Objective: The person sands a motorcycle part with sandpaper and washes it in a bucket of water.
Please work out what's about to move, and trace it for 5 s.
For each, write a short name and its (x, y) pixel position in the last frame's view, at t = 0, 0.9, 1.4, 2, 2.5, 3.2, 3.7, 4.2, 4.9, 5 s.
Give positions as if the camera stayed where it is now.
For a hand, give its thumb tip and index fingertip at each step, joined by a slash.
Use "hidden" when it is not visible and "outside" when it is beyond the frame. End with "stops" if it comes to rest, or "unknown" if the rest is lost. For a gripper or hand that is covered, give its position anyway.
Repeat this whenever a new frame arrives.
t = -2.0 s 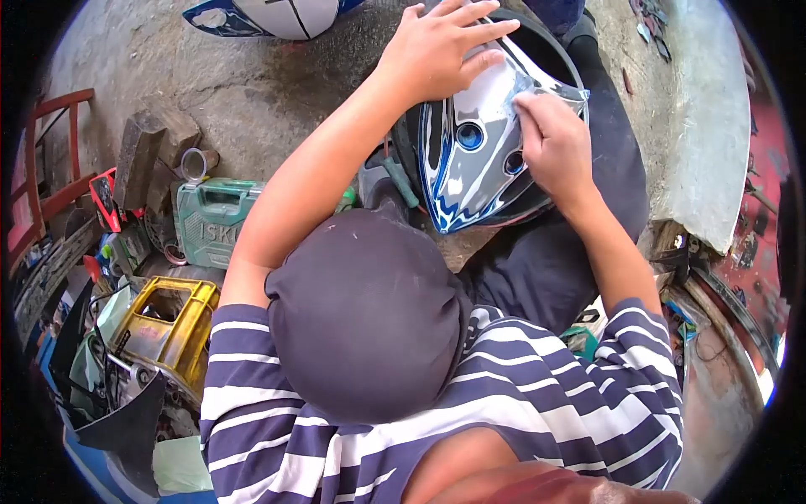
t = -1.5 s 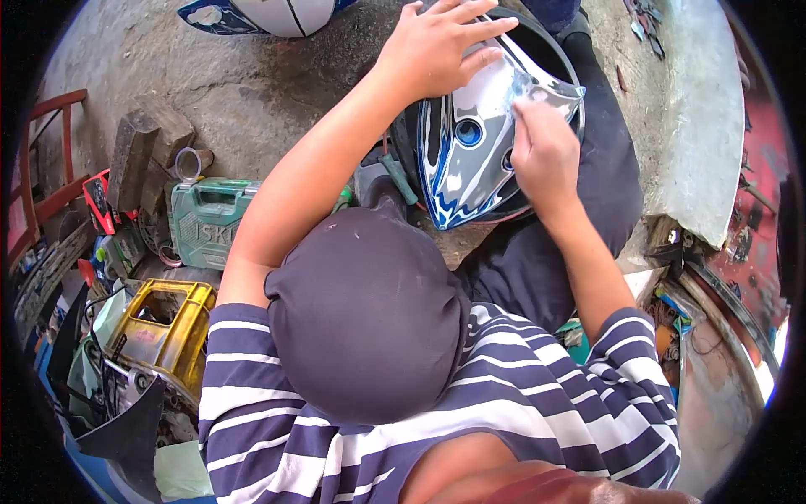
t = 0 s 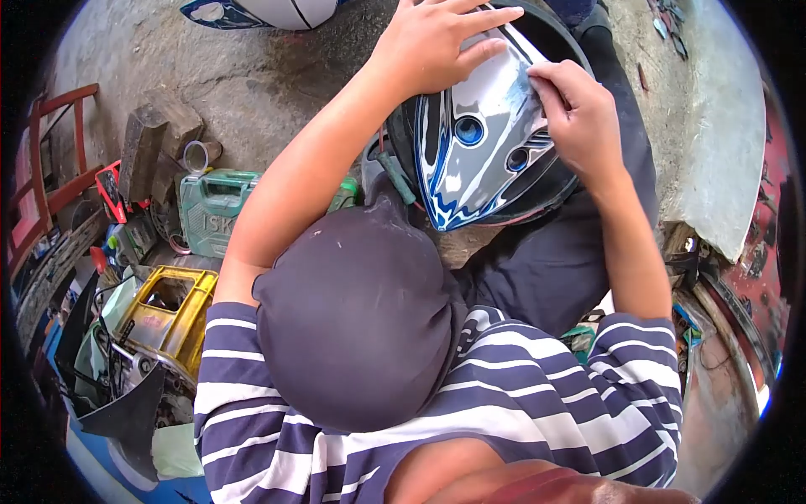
silver and blue motorcycle fairing panel: (490, 120) (495, 113) (495, 111) (494, 113) (500, 107) (498, 108) (489, 107) (489, 105) (497, 115) (497, 117)
small dark reddish piece of sandpaper: (534, 78) (514, 118) (523, 100) (534, 78) hidden hidden hidden hidden (459, 215) (470, 214)
left hand: (497, 45)/(514, 7) (499, 46)/(515, 9) (497, 45)/(516, 8) (497, 43)/(513, 8) (498, 45)/(514, 9) (473, 70)/(489, 30) (444, 172)/(474, 76) (444, 163)/(476, 70) (445, 158)/(468, 66) (446, 158)/(467, 65)
right hand: (541, 82)/(534, 73) (520, 124)/(516, 110) (520, 111)/(516, 100) (526, 101)/(522, 90) (505, 159)/(494, 146) (489, 164)/(481, 152) (500, 142)/(492, 130) (486, 161)/(482, 152) (477, 231)/(461, 218) (494, 190)/(486, 173)

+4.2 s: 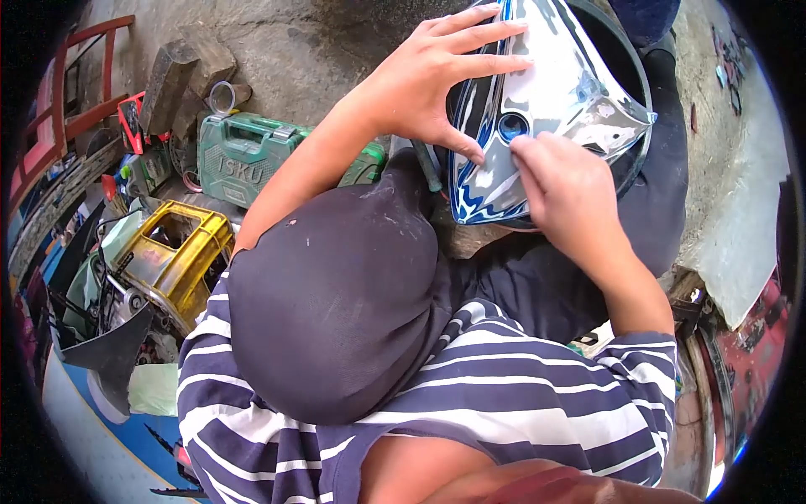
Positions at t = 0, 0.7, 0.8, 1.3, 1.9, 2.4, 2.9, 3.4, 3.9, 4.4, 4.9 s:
silver and blue motorcycle fairing panel: (542, 108) (548, 121) (547, 123) (555, 137) (567, 145) (565, 125) (564, 120) (552, 118) stops
small dark reddish piece of sandpaper: hidden (482, 213) (494, 215) (568, 226) (594, 213) (576, 196) (549, 190) (524, 199) (545, 191) (566, 184) hidden
left hand: (479, 157)/(536, 68) (482, 152)/(528, 61) (483, 152)/(528, 59) (474, 142)/(536, 65) (539, 86)/(628, 4) (580, 130)/(595, 60) (578, 125)/(593, 66) (578, 120)/(597, 63) (578, 123)/(595, 67) (580, 123)/(597, 67) (571, 120)/(594, 69)
right hand: (525, 166)/(523, 156) (497, 233)/(483, 217) (524, 197)/(521, 178) (571, 242)/(574, 228) (588, 212)/(594, 197) (572, 199)/(575, 183) (548, 196)/(551, 184) (524, 204)/(526, 195) (540, 192)/(543, 183) (557, 186)/(561, 181) (559, 190)/(562, 185)

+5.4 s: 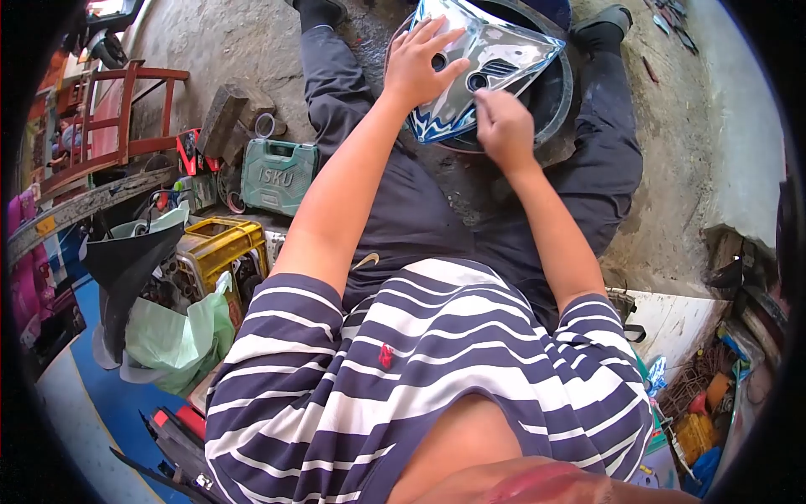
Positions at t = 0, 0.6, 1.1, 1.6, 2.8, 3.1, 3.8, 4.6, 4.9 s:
silver and blue motorcycle fairing panel: (466, 62) (467, 64) (466, 62) (468, 61) (473, 59) (477, 60) (480, 55) stops
small dark reddish piece of sandpaper: hidden (508, 91) (492, 82) (494, 81) (545, 76) (540, 71) (542, 66) (542, 71) (531, 76)
left hand: (466, 62)/(463, 31) (471, 76)/(466, 28) (467, 69)/(464, 27) (469, 66)/(464, 27) (490, 65)/(463, 27) stops
right hand: (478, 100)/(477, 95) (501, 84)/(501, 78) (494, 86)/(491, 79) (495, 83)/(492, 78) (538, 69)/(540, 63) (534, 70)/(534, 65) (541, 65)/(541, 63) (541, 76)/(541, 68) (533, 81)/(530, 76)

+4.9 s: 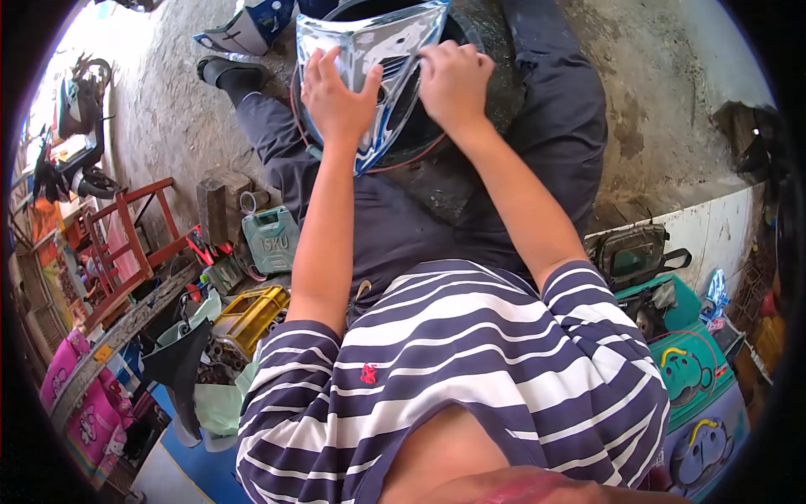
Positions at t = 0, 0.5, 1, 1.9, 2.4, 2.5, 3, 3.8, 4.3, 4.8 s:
small dark reddish piece of sandpaper: (423, 57) (432, 39) (441, 22) (415, 43) (432, 28) (432, 27) (420, 33) (434, 24) (419, 35) (409, 44)
right hand: (427, 60)/(424, 56) (411, 41)/(411, 39) (441, 23)/(442, 17) (413, 48)/(412, 44) (428, 26)/(426, 24) (428, 26)/(426, 24) (419, 36)/(417, 33) (430, 26)/(429, 20) (420, 37)/(417, 33) (415, 43)/(411, 37)

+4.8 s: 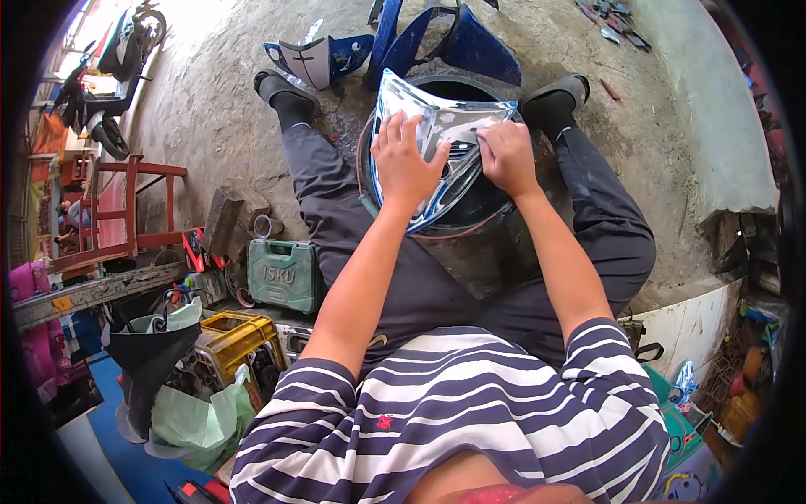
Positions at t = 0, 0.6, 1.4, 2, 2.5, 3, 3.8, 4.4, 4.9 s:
silver and blue motorcycle fairing panel: (432, 135) (432, 133) (429, 134) (427, 134) (428, 135) (428, 141) (435, 139) (449, 182) (451, 183)
small dark reddish piece of sandpaper: (481, 136) (497, 125) (483, 143) (498, 136) (475, 144) (497, 146) (495, 147) (516, 164) (464, 246)
right hand: (486, 137)/(484, 130) (498, 127)/(497, 124) (488, 141)/(485, 137) (490, 138)/(491, 135) (478, 143)/(478, 141) (488, 144)/(489, 143) (490, 144)/(490, 140) (508, 167)/(515, 150) (472, 253)/(462, 243)

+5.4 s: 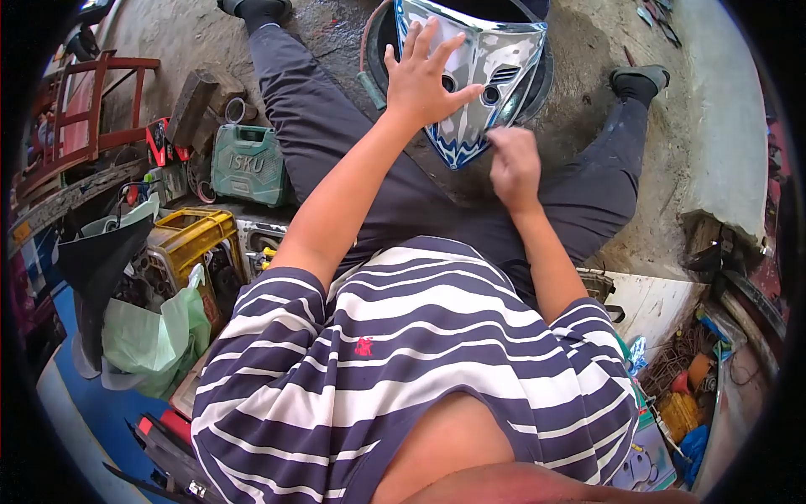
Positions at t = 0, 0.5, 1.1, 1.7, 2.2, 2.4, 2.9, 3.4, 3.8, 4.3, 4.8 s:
small dark reddish piece of sandpaper: (491, 136) (504, 129) (498, 145) (488, 157) (499, 147) (507, 141) (496, 150) (481, 144) (508, 126) (499, 133) (504, 132)
left hand: (478, 90)/(462, 37) (479, 91)/(465, 37) (479, 91)/(463, 38) (478, 90)/(463, 37) (480, 93)/(471, 51) stops
right hand: (495, 145)/(491, 134) (505, 138)/(503, 123) (500, 150)/(499, 142) (491, 161)/(490, 155) (500, 155)/(499, 147) (507, 149)/(508, 139) (499, 155)/(496, 146) (483, 159)/(479, 148) (504, 135)/(506, 126) (494, 147)/(511, 124) (489, 135)/(497, 128)

